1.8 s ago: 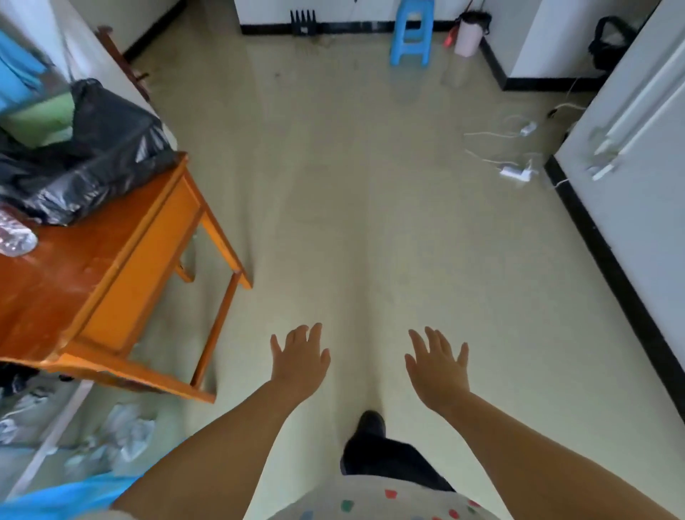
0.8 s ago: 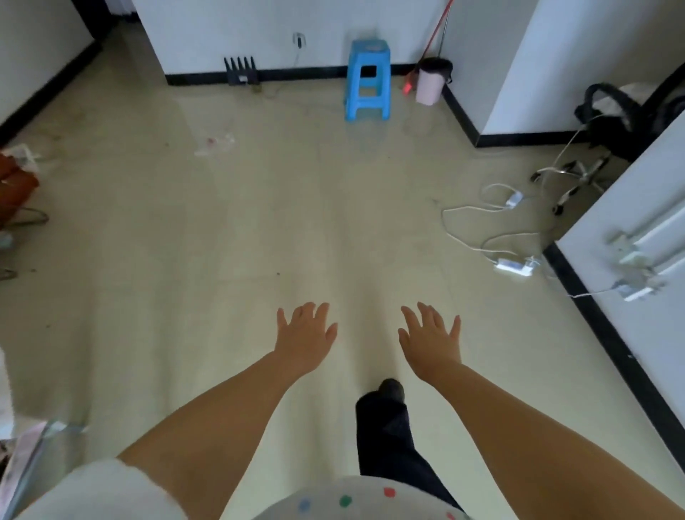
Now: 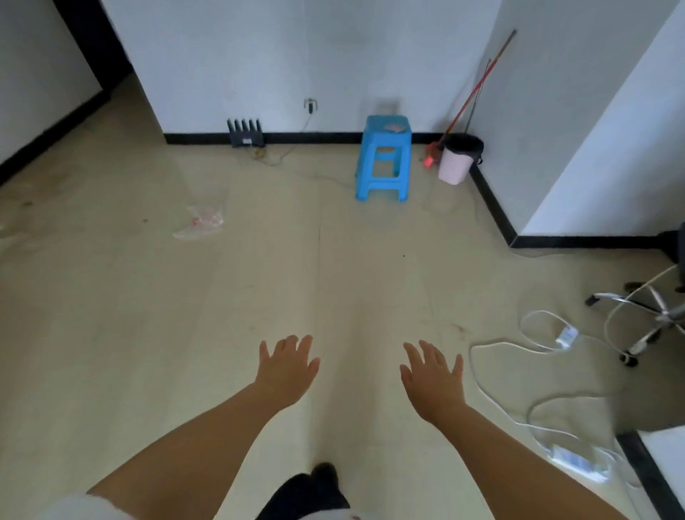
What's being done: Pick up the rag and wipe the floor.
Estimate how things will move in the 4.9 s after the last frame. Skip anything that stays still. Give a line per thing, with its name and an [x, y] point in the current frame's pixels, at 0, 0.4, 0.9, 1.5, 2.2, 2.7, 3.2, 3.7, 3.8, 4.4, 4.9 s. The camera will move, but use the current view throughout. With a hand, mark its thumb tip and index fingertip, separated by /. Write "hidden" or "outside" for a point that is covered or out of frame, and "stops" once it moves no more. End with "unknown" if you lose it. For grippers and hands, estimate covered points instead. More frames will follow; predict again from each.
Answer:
small pale lilac rag: [394, 128] [394, 128] [394, 128] [394, 128] [394, 128] [393, 131] [376, 108] [381, 127] [386, 132] [422, 183] [399, 264]
left hand: [315, 355]/[306, 339] [380, 235]/[374, 224] [388, 157]/[380, 154] [386, 104]/[382, 104] [384, 124]/[381, 120] [378, 140]/[379, 132] [369, 114]/[365, 117] [395, 134]/[391, 141] [405, 138]/[399, 145] [463, 194]/[460, 206] [452, 271]/[450, 286]
right hand: [405, 362]/[406, 337] [441, 243]/[443, 234] [429, 155]/[428, 153] [418, 109]/[418, 110] [396, 120]/[394, 118] [398, 133]/[390, 130] [384, 104]/[375, 106] [385, 119]/[377, 127] [389, 123]/[384, 132] [417, 170]/[423, 183] [386, 250]/[402, 267]

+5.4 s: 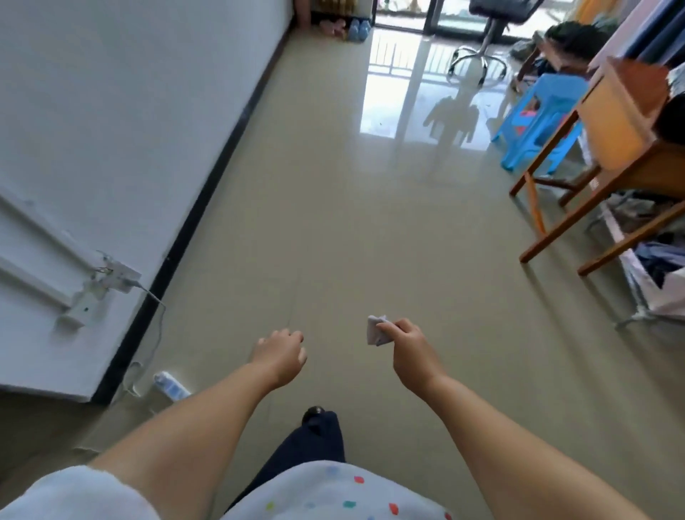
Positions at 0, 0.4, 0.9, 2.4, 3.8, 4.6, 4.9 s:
small pale lilac rag: [379, 330] [388, 215] [328, 138] [229, 271] [222, 245] [254, 212] [235, 261]
left hand: [301, 343]/[298, 337] [321, 220]/[318, 221] [274, 171]/[272, 179] [233, 298]/[225, 303] [218, 281]/[209, 284] [217, 275]/[206, 281] [222, 275]/[205, 281]
right hand: [401, 348]/[376, 327] [400, 222]/[386, 217] [343, 136]/[323, 140] [241, 271]/[230, 277] [227, 253]/[221, 252] [250, 221]/[250, 214] [243, 269]/[237, 269]

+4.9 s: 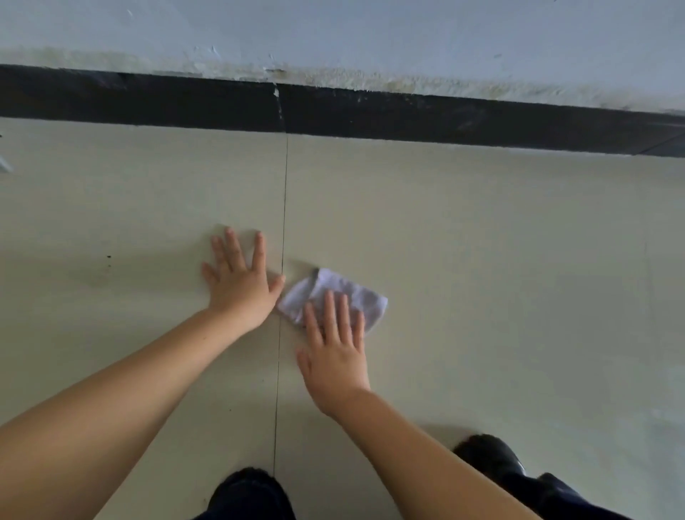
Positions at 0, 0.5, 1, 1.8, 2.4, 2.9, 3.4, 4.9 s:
small pale lilac rag: [333, 301] [436, 230] [501, 202] [571, 334] [495, 323] [328, 271] [449, 257] [598, 215]
left hand: [284, 273]/[255, 230] [300, 285]/[257, 231] [296, 295]/[255, 241] [296, 282]/[256, 231] [278, 264]/[256, 230] [272, 273]/[257, 234] [286, 287]/[262, 232] [423, 330]/[391, 280]
right hand: [304, 343]/[317, 309] [388, 239]/[418, 221] [468, 208]/[487, 188] [535, 323]/[561, 313] [456, 343]/[480, 319] [314, 310]/[312, 277] [412, 261]/[416, 252] [572, 225]/[580, 196]

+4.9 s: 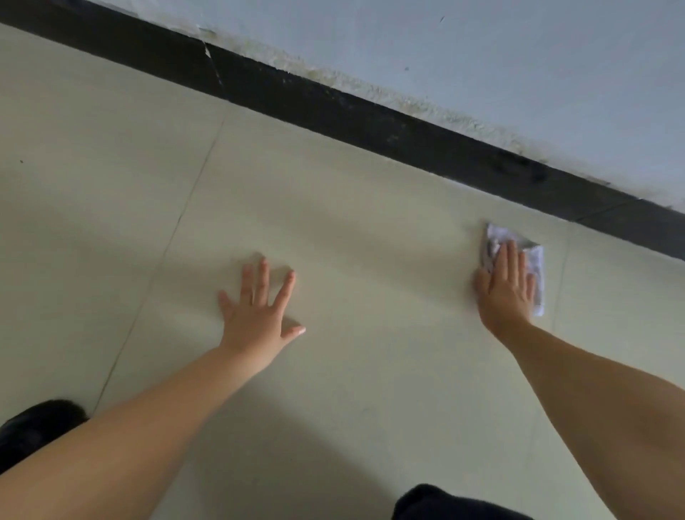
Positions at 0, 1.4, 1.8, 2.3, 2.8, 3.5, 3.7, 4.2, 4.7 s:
small pale lilac rag: [514, 268] [315, 331] [571, 411] [547, 393] [461, 357] [466, 288] [517, 263] [425, 238] [587, 303]
left hand: [304, 327]/[288, 269] [299, 290]/[290, 263] [383, 330]/[379, 294] [388, 331]/[377, 308] [386, 359]/[386, 314] [408, 379]/[420, 310] stops
right hand: [486, 270]/[504, 245] [282, 358]/[282, 317] [532, 395]/[562, 382] [528, 405]/[529, 371] [432, 379]/[434, 343] [448, 310]/[443, 271] [500, 284]/[495, 251] [405, 262]/[402, 232] [549, 288]/[575, 281]

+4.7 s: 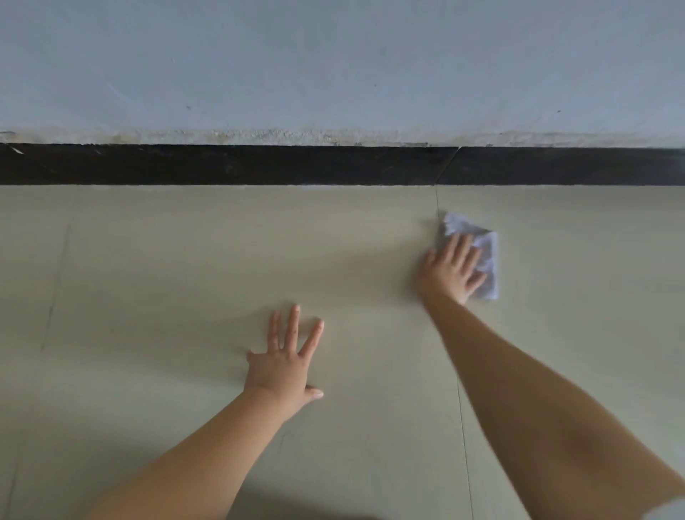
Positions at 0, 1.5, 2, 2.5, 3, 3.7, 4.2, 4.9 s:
small pale lilac rag: [471, 254] [459, 341] [511, 353] [479, 257] [474, 295] [439, 313] [434, 261] [652, 256]
left hand: [325, 388]/[321, 317] [310, 374]/[309, 313] [327, 367]/[327, 310] [336, 375]/[332, 306] [335, 381]/[333, 308] [327, 384]/[334, 309] [400, 366]/[394, 305] [433, 357]/[417, 313]
right hand: [433, 252]/[457, 236] [418, 363]/[431, 337] [485, 375]/[489, 340] [452, 275]/[457, 251] [464, 324]/[463, 284] [417, 340]/[420, 305] [412, 288]/[408, 253] [605, 250]/[626, 236]

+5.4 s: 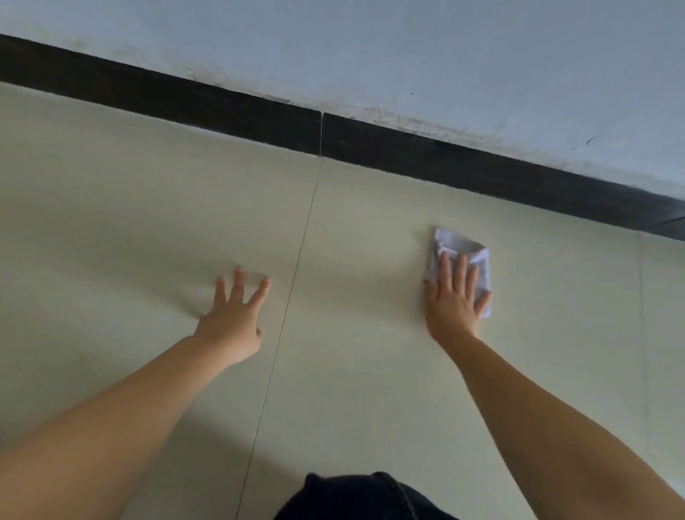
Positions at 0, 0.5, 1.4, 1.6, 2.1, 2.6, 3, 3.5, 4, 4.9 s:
small pale lilac rag: [460, 270] [298, 318] [266, 396] [413, 395] [303, 395] [513, 374] [350, 311] [560, 318] [470, 240] [628, 326]
left hand: [256, 320]/[266, 271] [228, 311]/[241, 268] [243, 353]/[256, 315] [270, 352]/[291, 310] [287, 359]/[305, 315] [311, 367]/[329, 329] [300, 361]/[317, 319] [363, 374]/[366, 300] [361, 376]/[361, 298] [361, 351]/[365, 291]
right hand: [432, 279]/[447, 253] [271, 360]/[272, 318] [267, 451]/[262, 412] [386, 436]/[397, 389] [286, 434]/[285, 394] [473, 385]/[500, 365] [344, 331]/[335, 302] [517, 310]/[538, 295] [461, 257]/[460, 228] [604, 335]/[616, 313]

